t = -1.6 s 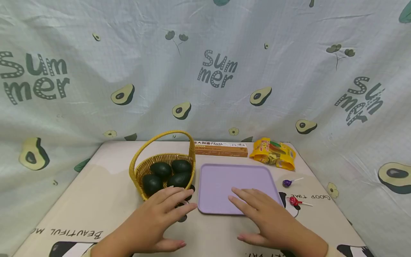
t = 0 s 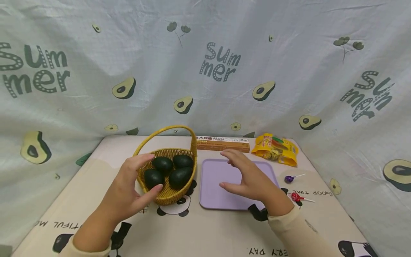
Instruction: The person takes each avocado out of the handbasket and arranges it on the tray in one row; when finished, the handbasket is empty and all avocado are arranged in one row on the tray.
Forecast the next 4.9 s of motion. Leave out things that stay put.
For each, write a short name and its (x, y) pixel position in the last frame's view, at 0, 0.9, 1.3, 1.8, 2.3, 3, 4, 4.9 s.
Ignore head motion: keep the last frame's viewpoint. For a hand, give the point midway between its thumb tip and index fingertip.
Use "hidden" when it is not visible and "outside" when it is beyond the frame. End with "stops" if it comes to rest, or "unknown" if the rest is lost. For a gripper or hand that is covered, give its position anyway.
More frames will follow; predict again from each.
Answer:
left hand: (153, 171) (140, 158) (139, 155) (134, 156) (134, 159) stops
right hand: (217, 169) (199, 161) (192, 156) (185, 153) (178, 155) (173, 154) (168, 154) (170, 159)

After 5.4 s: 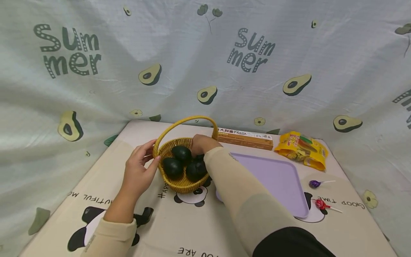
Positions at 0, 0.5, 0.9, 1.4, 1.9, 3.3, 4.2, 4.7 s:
dark green avocado: (200, 156) (197, 150) (190, 144) (190, 143) (197, 146) (224, 159) (231, 167) (229, 171)
right hand: (192, 156) (183, 144) (181, 143) (181, 144) (188, 147) (215, 159) (222, 168) (222, 171)

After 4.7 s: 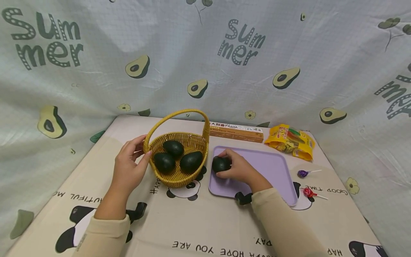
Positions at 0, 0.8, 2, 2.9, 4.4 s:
right hand: (215, 166) (213, 165) (212, 153) (195, 148) (181, 155)

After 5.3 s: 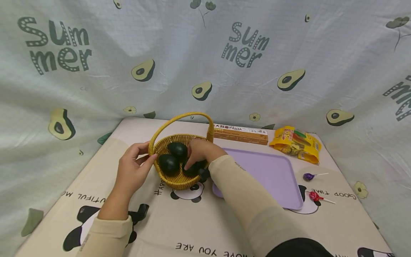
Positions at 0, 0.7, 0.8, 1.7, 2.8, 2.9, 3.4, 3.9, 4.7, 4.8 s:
dark green avocado: (193, 167) (192, 156) (192, 155) (194, 148) (211, 149) (213, 150) (222, 150) (232, 153) (241, 160) (241, 162)
right hand: (184, 164) (183, 157) (183, 155) (189, 148) (203, 143) (205, 144) (213, 149) (224, 151) (233, 158) (234, 159)

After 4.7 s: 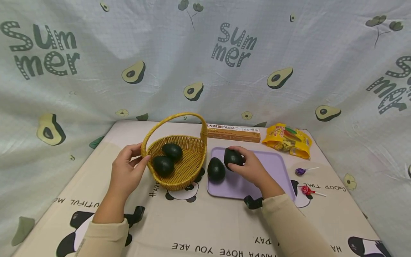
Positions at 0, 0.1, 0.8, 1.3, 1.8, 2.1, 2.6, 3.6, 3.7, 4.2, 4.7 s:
dark green avocado: (233, 158) (233, 160) (234, 167) stops
right hand: (226, 156) (227, 158) (228, 165) (228, 166) (230, 164) (230, 164) (231, 160) (222, 146) (220, 145) (211, 140) (202, 139)

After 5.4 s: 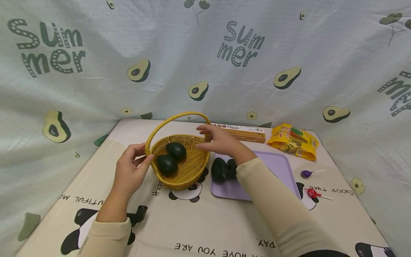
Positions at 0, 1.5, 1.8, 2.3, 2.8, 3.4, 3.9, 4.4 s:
right hand: (193, 138) (173, 143) (171, 143) (167, 147) (166, 149) (168, 149) (168, 147) (171, 146)

